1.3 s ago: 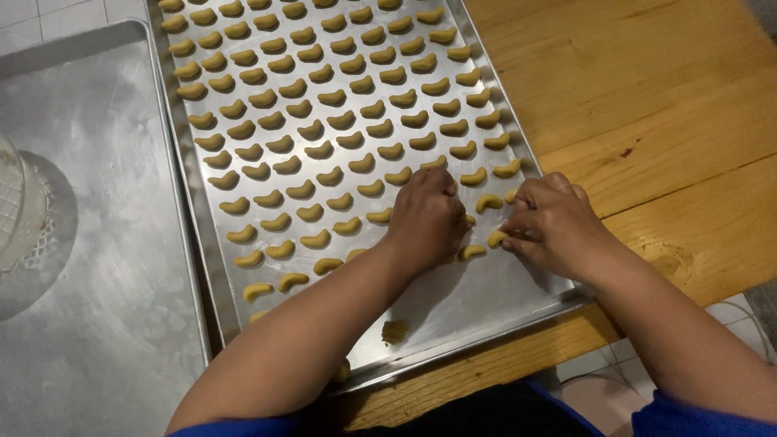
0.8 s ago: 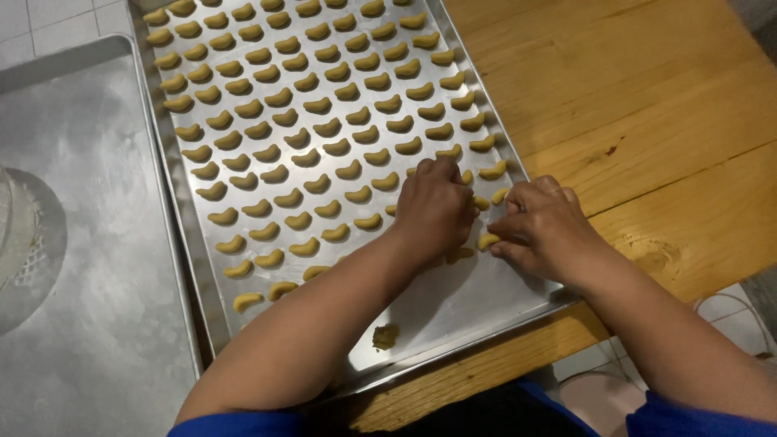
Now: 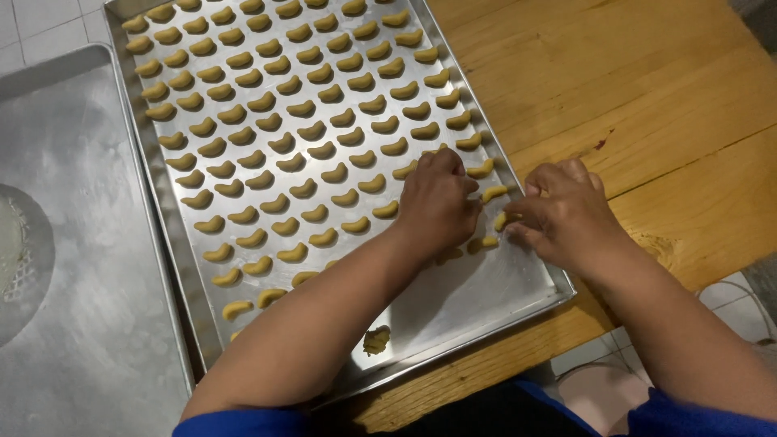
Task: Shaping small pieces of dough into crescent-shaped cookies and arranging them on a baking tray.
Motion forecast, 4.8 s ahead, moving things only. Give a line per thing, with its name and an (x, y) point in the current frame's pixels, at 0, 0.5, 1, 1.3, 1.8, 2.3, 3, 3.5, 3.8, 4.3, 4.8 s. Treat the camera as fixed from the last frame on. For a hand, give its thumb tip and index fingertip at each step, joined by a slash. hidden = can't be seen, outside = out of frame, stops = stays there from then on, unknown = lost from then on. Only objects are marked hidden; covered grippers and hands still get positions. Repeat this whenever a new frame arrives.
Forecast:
crescent-shaped dough piece: (500, 221) (507, 233) (511, 232) (511, 235) (511, 235) (511, 235) (511, 235) (511, 235) (511, 235) hidden hidden
crescent-shaped dough piece: hidden hidden hidden (471, 208) (471, 208) (465, 205) (436, 221) stops
left hand: (475, 203)/(471, 193) (492, 199)/(485, 193) (492, 188)/(488, 179) (409, 202)/(413, 185) (288, 301)/(287, 275) (260, 298)/(254, 272) (281, 300)/(278, 276) (286, 327)/(282, 306) (284, 332)/(280, 312) (292, 332)/(289, 312) (319, 329)/(311, 304)
right hand: (513, 235)/(511, 220) (512, 239)/(521, 236) (521, 241)/(523, 227) (513, 211)/(515, 205) (482, 224)/(478, 206) (472, 207)/(469, 200) (447, 223)/(442, 214) (435, 276)/(435, 259) (418, 269)/(417, 263) (454, 261)/(451, 257) (484, 261)/(486, 245)

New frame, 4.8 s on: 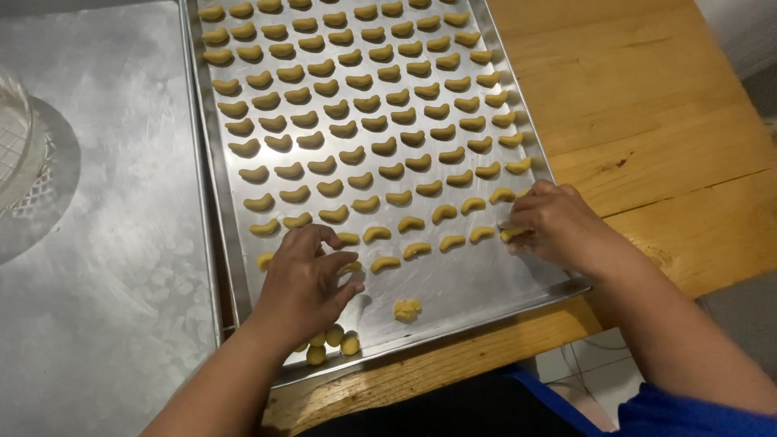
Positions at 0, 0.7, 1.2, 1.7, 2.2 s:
left hand: (356, 287)/(352, 261) (357, 283)/(354, 257) (328, 288)/(322, 264) (286, 301)/(282, 279) (277, 300)/(273, 282)
right hand: (512, 249)/(515, 234) (535, 234)/(537, 228) (511, 241)/(502, 220) (387, 269)/(382, 258) (367, 277)/(364, 262)

